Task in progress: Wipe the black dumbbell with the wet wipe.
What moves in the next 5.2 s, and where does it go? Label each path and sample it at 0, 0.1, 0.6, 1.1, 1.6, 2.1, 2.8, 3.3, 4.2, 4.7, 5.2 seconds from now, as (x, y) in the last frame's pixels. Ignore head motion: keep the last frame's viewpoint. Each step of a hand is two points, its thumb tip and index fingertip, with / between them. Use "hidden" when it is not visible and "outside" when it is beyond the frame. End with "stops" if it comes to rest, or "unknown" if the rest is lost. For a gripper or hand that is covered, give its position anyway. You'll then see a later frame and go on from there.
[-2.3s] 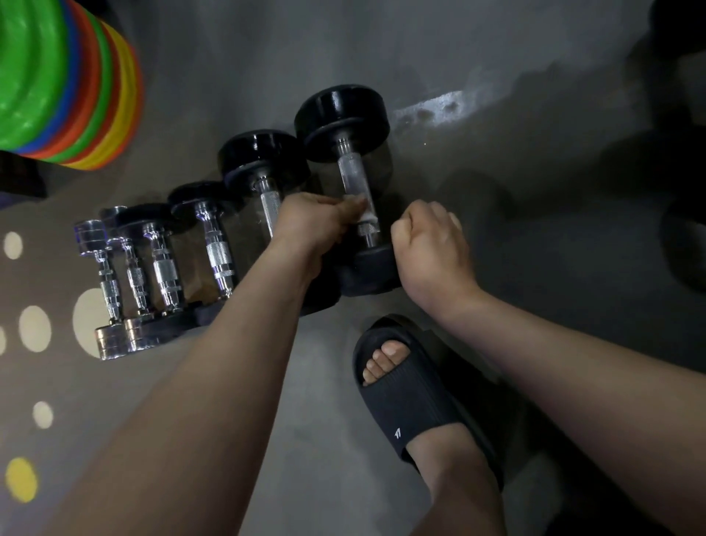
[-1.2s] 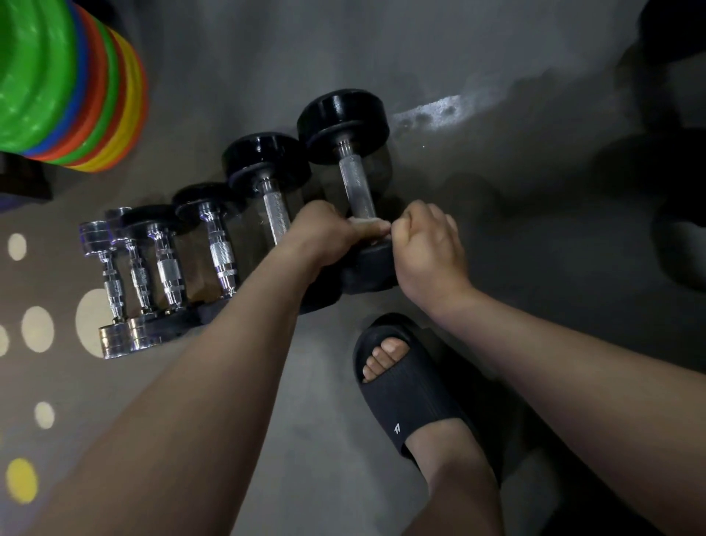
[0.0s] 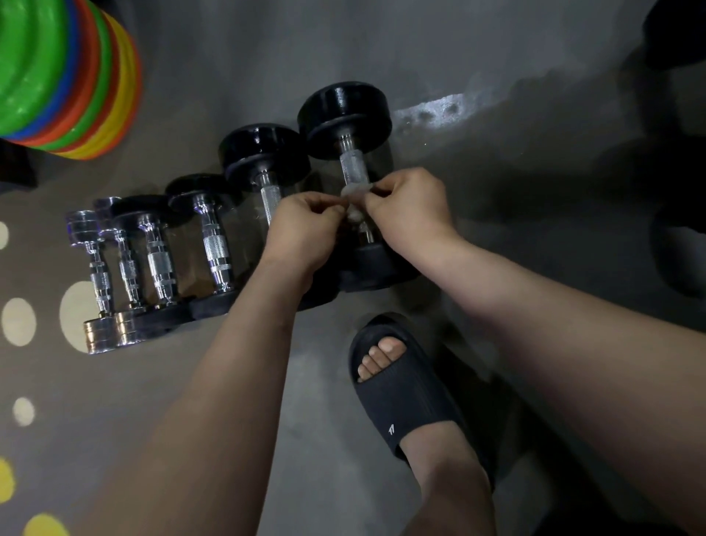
white wet wipe: (355, 201) (357, 201) (355, 194) (357, 189) (352, 161) (370, 159) (372, 170) (368, 179) (361, 162) (365, 168) (353, 169)
left hand: (338, 208)/(349, 206) (337, 212)/(349, 206) (333, 241)/(360, 208) (329, 230)/(334, 210) (337, 225)/(339, 224) (333, 227)/(336, 225) (340, 225)/(342, 224) (364, 225)/(350, 231) (375, 257)/(352, 250) (374, 256)/(352, 248) (375, 255)/(346, 247)
right hand: (352, 186)/(367, 204) (357, 188)/(373, 211) (352, 186)/(378, 210) (340, 193)/(361, 208) (347, 158)/(361, 182) (369, 160)/(374, 178) (378, 181)/(387, 135) (369, 180)/(371, 190) (366, 153)/(375, 181) (352, 157)/(362, 186) (349, 173)/(391, 180)

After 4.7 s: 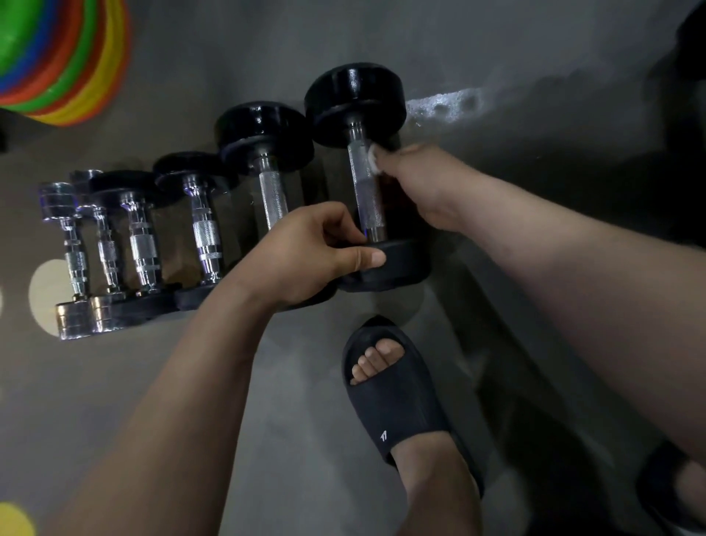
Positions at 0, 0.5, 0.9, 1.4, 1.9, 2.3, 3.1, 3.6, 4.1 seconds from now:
white wet wipe: (374, 160) (363, 160) (375, 208) (363, 143) (370, 183) (367, 185) (508, 179) outside outside
left hand: (380, 257)/(357, 247) (382, 256)/(351, 244) (381, 255)/(352, 246) (383, 256)/(355, 247) (382, 257)/(352, 248) (378, 255)/(343, 248) (460, 187)/(443, 192) outside/(657, 56) outside
right hand: (362, 147)/(369, 179) (358, 164)/(404, 176) (359, 222)/(398, 221) (346, 132)/(361, 152) (355, 175)/(380, 191) (348, 197)/(373, 205) (502, 176)/(490, 176) outside outside

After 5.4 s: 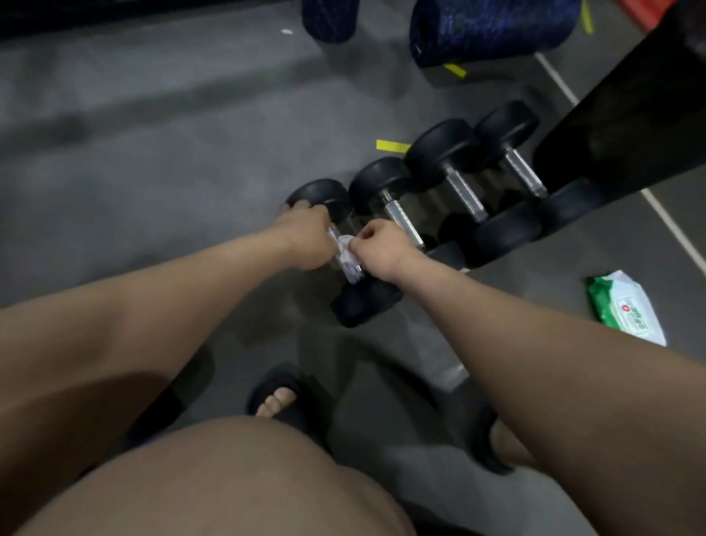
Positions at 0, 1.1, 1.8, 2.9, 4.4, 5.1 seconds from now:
white wet wipe: (346, 248) (348, 230) (331, 232) (365, 235) (339, 243) (333, 243)
left hand: (329, 233)/(322, 221) (311, 218)/(289, 195) (300, 224)/(280, 198) (308, 232)/(287, 229) (368, 297)/(346, 293) (366, 298)/(345, 295)
right hand: (345, 237)/(357, 245) (347, 230)/(357, 233) (334, 238)/(332, 236) (368, 229)/(365, 227) (341, 242)/(334, 236) (336, 243)/(329, 240)

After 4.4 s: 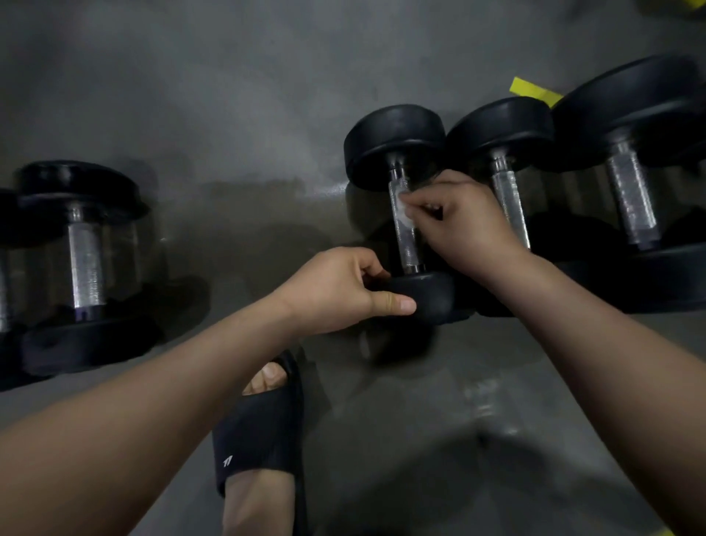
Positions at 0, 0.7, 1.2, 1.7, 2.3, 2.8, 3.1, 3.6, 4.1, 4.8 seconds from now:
white wet wipe: (406, 210) (396, 207) (401, 222) (407, 187) (419, 234) (415, 258) (417, 267) (414, 237) (404, 222) (404, 252)
right hand: (408, 209)/(402, 198) (401, 209)/(393, 202) (407, 218)/(397, 209) (410, 183)/(407, 183) (426, 227)/(409, 222) (430, 251)/(407, 252) (433, 256)/(408, 265) (423, 231)/(413, 227) (421, 225)/(403, 216) (417, 249)/(397, 250)

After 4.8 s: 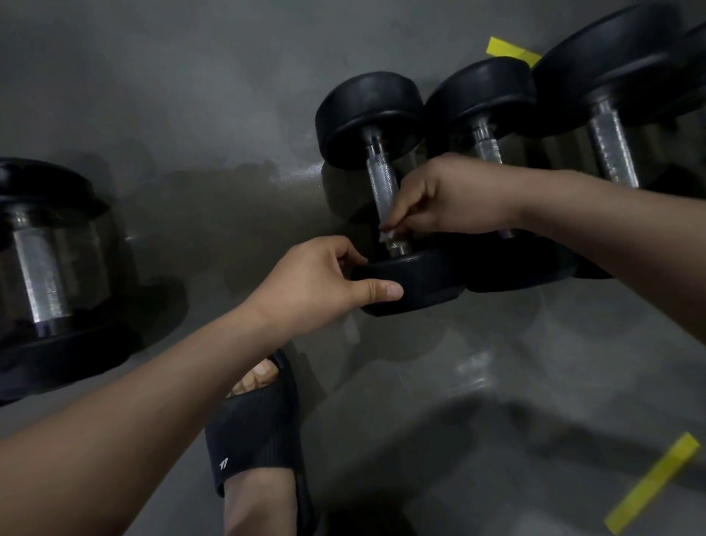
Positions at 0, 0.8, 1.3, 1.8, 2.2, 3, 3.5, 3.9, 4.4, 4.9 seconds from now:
white wet wipe: (388, 233) (381, 198) (401, 175) (388, 174) (389, 169) (381, 165) (372, 154) (367, 160) (385, 174) (387, 216)
right hand: (402, 229)/(381, 231) (387, 204)/(381, 195) (398, 172)/(405, 169) (397, 171)/(405, 168) (395, 170)/(400, 175) (383, 166)/(382, 177) (381, 156)/(373, 155) (368, 154)/(376, 166) (391, 178)/(379, 174) (397, 215)/(381, 212)

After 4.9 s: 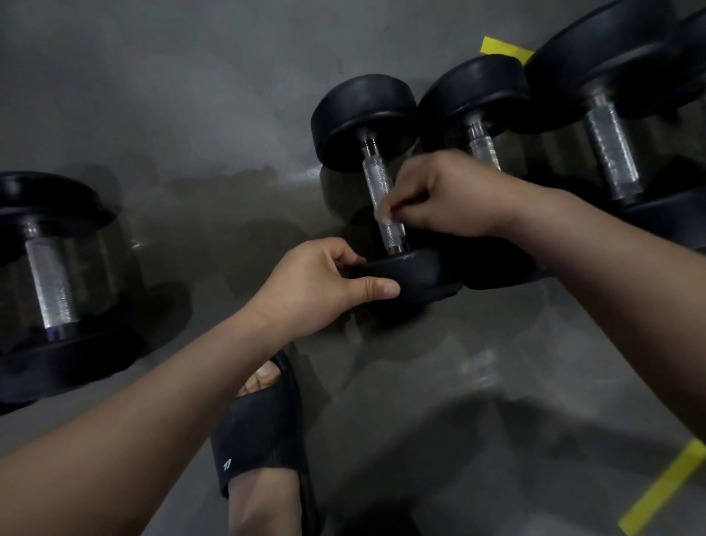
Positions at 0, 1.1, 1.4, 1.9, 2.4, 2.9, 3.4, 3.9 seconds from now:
white wet wipe: (383, 216) (396, 232) (392, 242) (382, 191) (385, 214) (389, 229) (384, 223) (379, 213)
left hand: (399, 286)/(369, 270) (400, 271)/(361, 277) (393, 270)/(360, 274) (389, 271)/(357, 276) (389, 272)/(356, 277) (387, 272)/(354, 278) (382, 273)/(350, 280) (380, 273)/(349, 278)
right hand: (393, 214)/(377, 212) (406, 223)/(390, 220) (403, 243)/(392, 237) (395, 189)/(394, 161) (386, 217)/(382, 201) (387, 228)/(397, 226) (389, 222)/(391, 222) (384, 218)/(379, 212)

